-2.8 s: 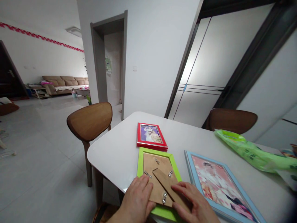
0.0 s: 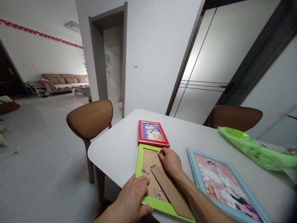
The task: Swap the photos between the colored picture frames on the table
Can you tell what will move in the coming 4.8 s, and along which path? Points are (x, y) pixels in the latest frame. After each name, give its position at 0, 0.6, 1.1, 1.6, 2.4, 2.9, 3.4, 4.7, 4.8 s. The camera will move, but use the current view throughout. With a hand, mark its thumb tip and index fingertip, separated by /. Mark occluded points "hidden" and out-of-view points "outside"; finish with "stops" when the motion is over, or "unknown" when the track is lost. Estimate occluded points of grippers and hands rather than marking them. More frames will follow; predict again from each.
lime green picture frame: (159, 177) (159, 177) (162, 175) (198, 164) (222, 178) stops
brown backing board with stand: (158, 175) (156, 175) (163, 174) (207, 173) hidden hidden hidden hidden hidden
red picture frame: (153, 133) (153, 133) (153, 133) (153, 133) (153, 133) (157, 131) (163, 144) (154, 179) (154, 179)
purple wedding photo: (152, 132) (152, 132) (152, 132) (152, 132) (152, 132) (156, 130) (161, 141) hidden hidden
left hand: (152, 214)/(151, 192) (153, 213)/(151, 190) (163, 213)/(164, 198) (218, 194)/(200, 162) (197, 186)/(192, 168) (159, 145)/(156, 142) (179, 160)/(172, 149) (136, 182)/(135, 162) (136, 181)/(135, 162)
right hand: (159, 153)/(159, 154) (154, 149)/(155, 151) (188, 166)/(183, 162) (210, 177)/(197, 166) (256, 185)/(249, 173) unknown

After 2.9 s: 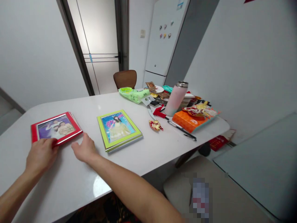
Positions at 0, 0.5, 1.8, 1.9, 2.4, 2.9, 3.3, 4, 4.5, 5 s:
red picture frame: (56, 129) (50, 144) (57, 188) (61, 186) (61, 186) (60, 186) (53, 191) (62, 182) (55, 185) (48, 199)
brown backing board with stand: hidden hidden (28, 204) (35, 200) (38, 198) (42, 192) (19, 208) (52, 188) (35, 196) outside
purple wedding photo: (56, 129) (50, 142) hidden hidden hidden hidden hidden hidden hidden hidden
left hand: (59, 144)/(58, 142) (64, 151)/(61, 142) (30, 219)/(23, 196) stops

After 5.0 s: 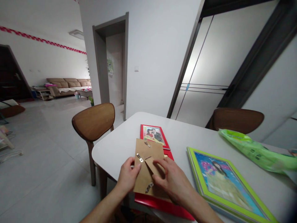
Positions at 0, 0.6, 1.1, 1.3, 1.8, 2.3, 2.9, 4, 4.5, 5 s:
red picture frame: (160, 185) (161, 179) (163, 180) (163, 178) (162, 178) stops
brown backing board with stand: (152, 168) (120, 164) (118, 165) (118, 165) (118, 165) (118, 165) (118, 165) (118, 165) (121, 161) (151, 169)
purple wedding photo: hidden (161, 177) (160, 168) (144, 160) (136, 170) (136, 170) (157, 164) (161, 174) stops
left hand: (140, 164)/(140, 162) (111, 160)/(110, 153) (173, 197)/(175, 168) (143, 172)/(144, 152) (119, 178)/(120, 162) (131, 190)/(135, 168) (146, 166)/(145, 154) (155, 203)/(157, 183) (105, 177)/(111, 164) (143, 189)/(148, 175)
right hand: (157, 172)/(154, 162) (176, 173)/(176, 160) (174, 164)/(179, 152) (176, 166)/(178, 155) (176, 170)/(175, 162) (148, 167)/(147, 158) (168, 159)/(165, 153) (167, 163)/(168, 163) (126, 178)/(128, 165) (166, 189)/(163, 174)

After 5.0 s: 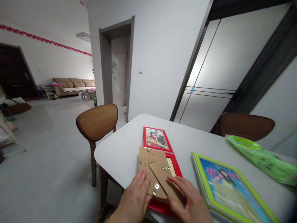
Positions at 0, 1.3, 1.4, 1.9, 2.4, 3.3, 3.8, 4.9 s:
red picture frame: (166, 182) (163, 177) (163, 178) (162, 179) (162, 180) (166, 173) hidden (233, 188)
brown backing board with stand: (155, 173) (163, 172) (163, 173) (161, 173) (159, 177) (170, 172) hidden hidden
left hand: (145, 194)/(150, 179) (161, 218)/(158, 187) (161, 217)/(158, 187) (158, 217)/(156, 196) (156, 219)/(154, 198) (164, 205)/(162, 196) outside/(204, 165) (161, 163)/(159, 152)
right hand: (169, 194)/(166, 178) (168, 198)/(161, 189) (166, 207)/(158, 198) (156, 177)/(150, 169) (157, 163)/(153, 160) (192, 171)/(183, 166) unknown

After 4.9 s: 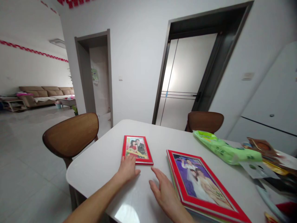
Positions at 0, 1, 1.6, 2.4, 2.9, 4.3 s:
red picture frame: (137, 149) (120, 176) (129, 186) (131, 188) (129, 187) (136, 196)
brown backing board with stand: hidden (104, 180) (113, 187) (116, 189) (115, 186) (111, 187)
left hand: (139, 172)/(137, 160) (112, 188)/(104, 170) (112, 213)/(113, 189) outside/(121, 211) outside/(121, 211) (120, 192)/(119, 173)
right hand: (153, 181)/(152, 170) (129, 184)/(130, 168) (134, 200)/(128, 188) (143, 178)/(139, 179) unknown

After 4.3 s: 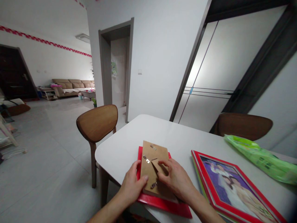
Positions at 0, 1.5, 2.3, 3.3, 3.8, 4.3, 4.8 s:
brown backing board with stand: (156, 170) (120, 163) (120, 163) (120, 163) (120, 163) (120, 163) (129, 160)
photo of couple in red dress and dark suit: hidden (136, 162) (137, 168) (164, 177) (161, 174) (159, 176) (161, 176)
left hand: (146, 178)/(143, 162) (128, 168)/(129, 153) (131, 185)/(133, 169) (148, 186)/(147, 167) (151, 196)/(154, 181) (136, 199)/(142, 174) (118, 179)/(122, 167)
right hand: (159, 173)/(156, 164) (177, 169)/(177, 160) (154, 166)/(154, 159) (173, 168)/(168, 160) (170, 165)/(166, 160) (164, 167)/(166, 160) (135, 180)/(133, 165)

